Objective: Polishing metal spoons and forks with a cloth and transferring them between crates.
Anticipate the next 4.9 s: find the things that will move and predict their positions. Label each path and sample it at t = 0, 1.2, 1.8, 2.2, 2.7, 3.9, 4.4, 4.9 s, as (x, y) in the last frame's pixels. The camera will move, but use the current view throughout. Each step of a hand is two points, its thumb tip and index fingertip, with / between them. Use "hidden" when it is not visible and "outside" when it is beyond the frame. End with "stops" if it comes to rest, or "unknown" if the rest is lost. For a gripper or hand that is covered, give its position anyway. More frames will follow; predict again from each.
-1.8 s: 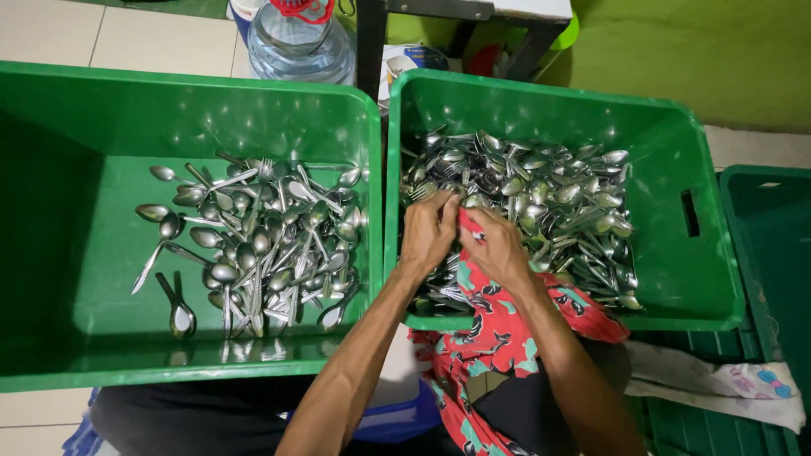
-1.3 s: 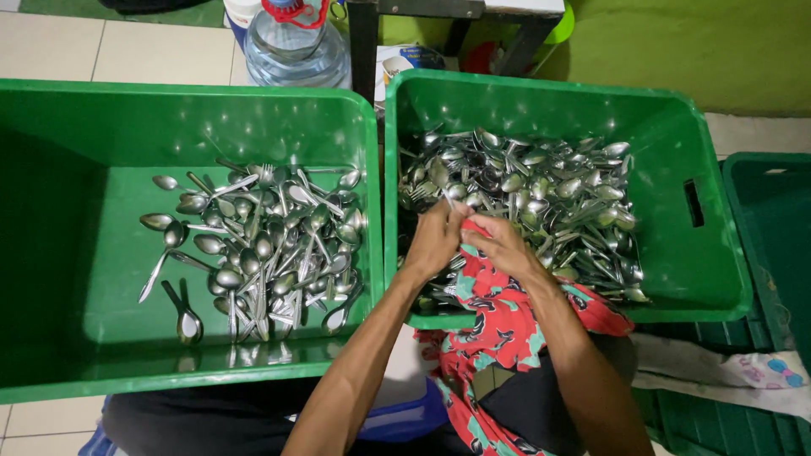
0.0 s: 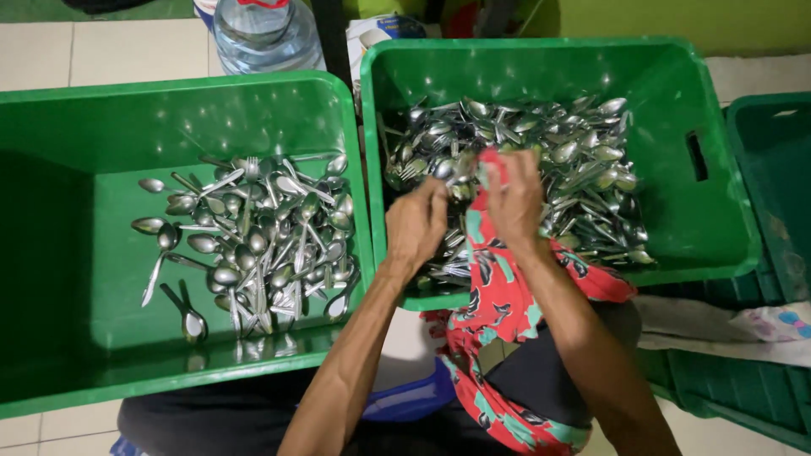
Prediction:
red floral cloth: (501, 304) (516, 286) (509, 288) (506, 294) (502, 294) (505, 299) (498, 289) (503, 296)
metal spoon: hidden hidden hidden hidden (427, 146) (450, 191) (453, 173) (447, 184)
left hand: (439, 192)/(441, 198) (435, 199)/(437, 206) (444, 184)/(453, 167) (402, 174)/(398, 164) (415, 196)/(421, 182) (441, 206)/(438, 219) (435, 201)/(436, 206) (438, 209)/(439, 213)
right hand: (489, 169)/(493, 165) (492, 168)/(499, 166) (492, 168)/(499, 165) (496, 166)/(502, 163) (495, 165)/(500, 160) (465, 183)/(462, 180) (492, 167)/(489, 158) (467, 189)/(456, 180)

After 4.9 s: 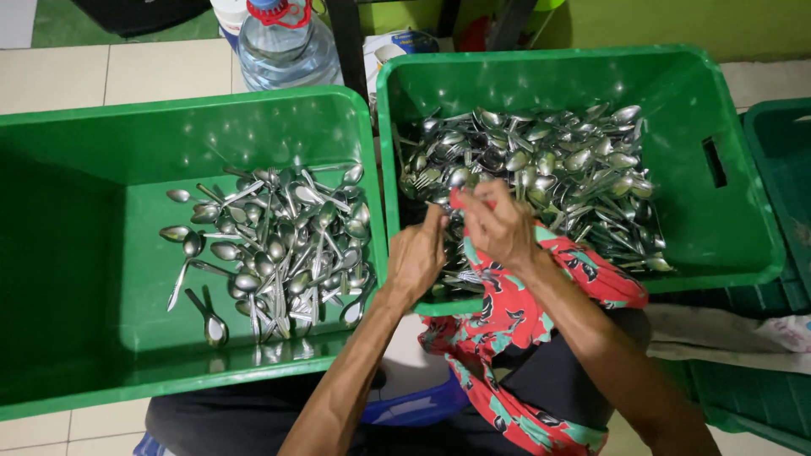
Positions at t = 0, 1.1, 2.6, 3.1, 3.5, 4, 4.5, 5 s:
red floral cloth: (509, 310) (490, 318) (482, 315) (487, 319) (482, 301) (484, 300) (486, 300) (497, 288)
metal spoon: (452, 200) (469, 181) (412, 178) (442, 198) (449, 208) (347, 189) hidden hidden
left hand: (444, 224)/(445, 228) (473, 245)/(454, 212) (419, 175)/(414, 193) (436, 207)/(442, 214) (437, 216)/(444, 212) (348, 213)/(354, 210) (412, 178)/(415, 170) (414, 163)/(410, 157)
right hand: (472, 205)/(462, 196) (469, 180)/(463, 179) (435, 217)/(434, 213) (448, 200)/(448, 195) (485, 177)/(484, 173) (500, 171)/(499, 167) (494, 174)/(495, 171) (486, 176)/(485, 174)

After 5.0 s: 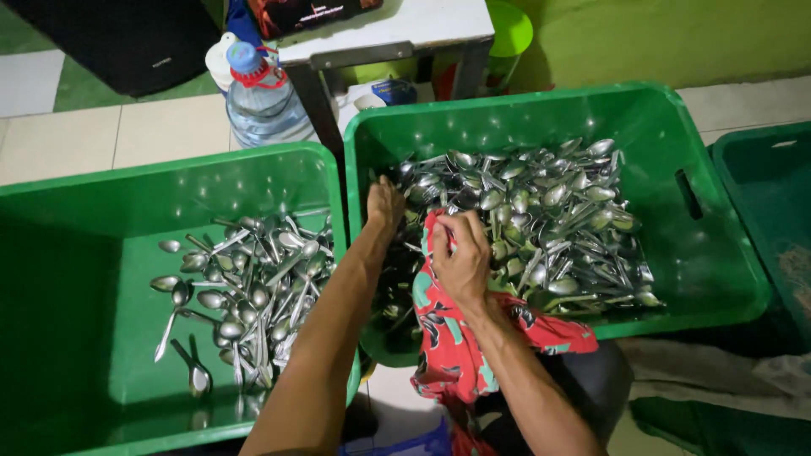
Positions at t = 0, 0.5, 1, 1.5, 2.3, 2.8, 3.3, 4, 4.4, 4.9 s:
red floral cloth: (454, 336) (456, 335) (461, 330) (452, 343) (463, 327) (455, 341) (472, 325) (465, 357) stops
large metal spoon: hidden hidden hidden hidden (421, 218) (402, 201) (412, 228) (426, 246) (422, 247) (414, 238)
left hand: (394, 200)/(391, 194) (396, 200)/(392, 191) (389, 192)/(387, 180) (388, 180)/(384, 187) (443, 270)/(430, 268) (414, 254)/(410, 249) (402, 258)/(420, 259) (408, 266)/(422, 277) (405, 265)/(421, 276) (398, 264)/(408, 268)
right hand: (439, 223)/(437, 221) (439, 226)/(438, 224) (439, 218)/(438, 216) (440, 224)/(439, 220) (494, 214)/(484, 191) (471, 273)/(464, 262) (473, 184)/(501, 173) (442, 230)/(446, 214) (439, 238)/(438, 221) (431, 251)/(417, 233)

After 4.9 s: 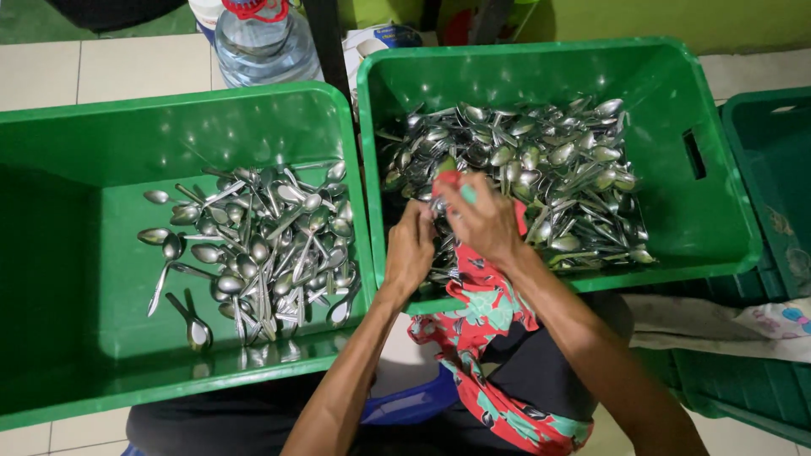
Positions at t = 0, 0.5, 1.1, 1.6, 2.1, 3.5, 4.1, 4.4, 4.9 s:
red floral cloth: (484, 308) (485, 308) (480, 300) (478, 303) (476, 301) (478, 297) (475, 293) (471, 285) (473, 293)
large metal spoon: (440, 190) (440, 197) (434, 182) (435, 183) (467, 175) (428, 167) (395, 187) (421, 204) (430, 195)
left hand: (425, 216)/(434, 220) (437, 222)/(440, 224) (428, 212)/(439, 213) (436, 215)/(436, 221) (471, 228)/(452, 214) (406, 112)/(425, 114) (391, 115)/(409, 132) (424, 137)/(430, 149) (456, 155)/(451, 163)
right hand: (453, 204)/(443, 185) (462, 203)/(447, 187) (484, 174)/(476, 181) (452, 202)/(450, 191) (463, 181)/(472, 175) (456, 190)/(448, 200) (472, 184)/(468, 170) (489, 177)/(478, 167) (449, 199)/(443, 187)

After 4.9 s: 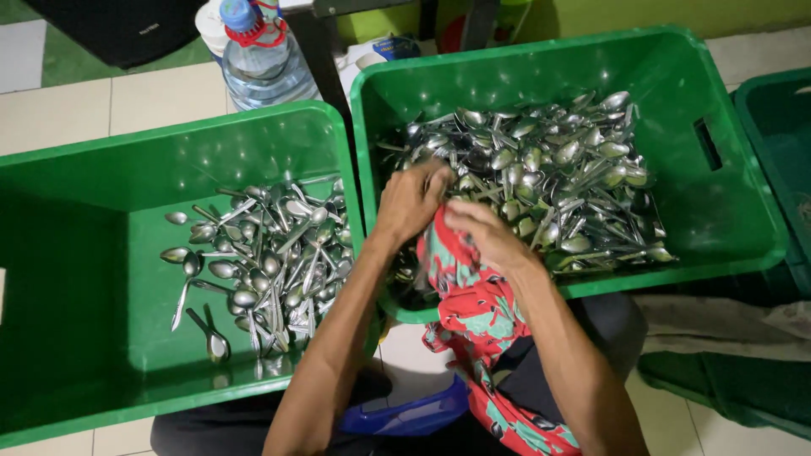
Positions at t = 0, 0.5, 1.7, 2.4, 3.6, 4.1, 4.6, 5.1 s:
red floral cloth: (476, 307) (473, 312) (479, 323) (481, 334) (492, 293) (487, 283) (487, 286) (479, 288)
large metal spoon: (431, 209) (439, 192) (415, 189) (441, 209) (213, 224) stops
left hand: (450, 170)/(448, 178) (446, 173)/(450, 180) (408, 210)/(426, 220) (429, 230)/(437, 226) (422, 210)/(414, 194) (441, 210)/(431, 199) (418, 172)/(415, 163) (423, 145)/(416, 145)
right hand: (447, 213)/(442, 200) (446, 214)/(441, 200) (462, 200)/(469, 167) (437, 207)/(443, 204) (531, 154)/(534, 148) (509, 175)/(510, 145) (502, 178)/(518, 163) (490, 164)/(484, 172)

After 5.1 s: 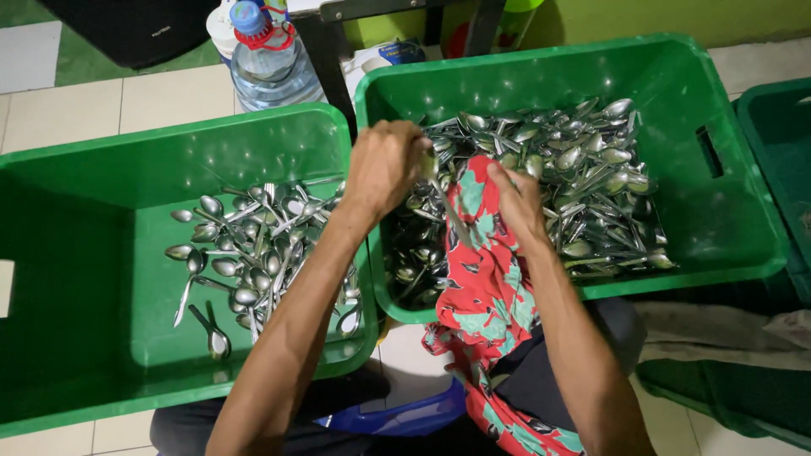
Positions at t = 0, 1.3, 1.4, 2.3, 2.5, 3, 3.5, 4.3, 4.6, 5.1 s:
red floral cloth: (482, 289) (481, 307) (483, 306) (479, 312) (477, 316) (490, 321) (486, 315) (487, 320) (482, 318) (484, 311)
large metal spoon: (441, 196) (432, 174) (429, 170) (438, 147) (426, 157) (449, 194) (450, 205) (447, 206) (441, 196) (450, 209)
left hand: (429, 146)/(421, 146) (410, 129)/(408, 135) (407, 121)/(404, 127) (459, 178)/(468, 179) (450, 175)/(464, 176) (426, 215)/(444, 232) (436, 222)/(443, 239) (432, 218)/(441, 235) (429, 221)/(435, 226) (437, 228)/(446, 236)
right hand: (494, 166)/(489, 174) (455, 207)/(459, 204) (452, 210)/(462, 198) (465, 199)/(464, 190) (455, 210)/(448, 199) (470, 192)/(479, 172) (476, 182)/(482, 180) (474, 187)/(476, 182) (479, 193)/(470, 180) (494, 179)/(481, 164)

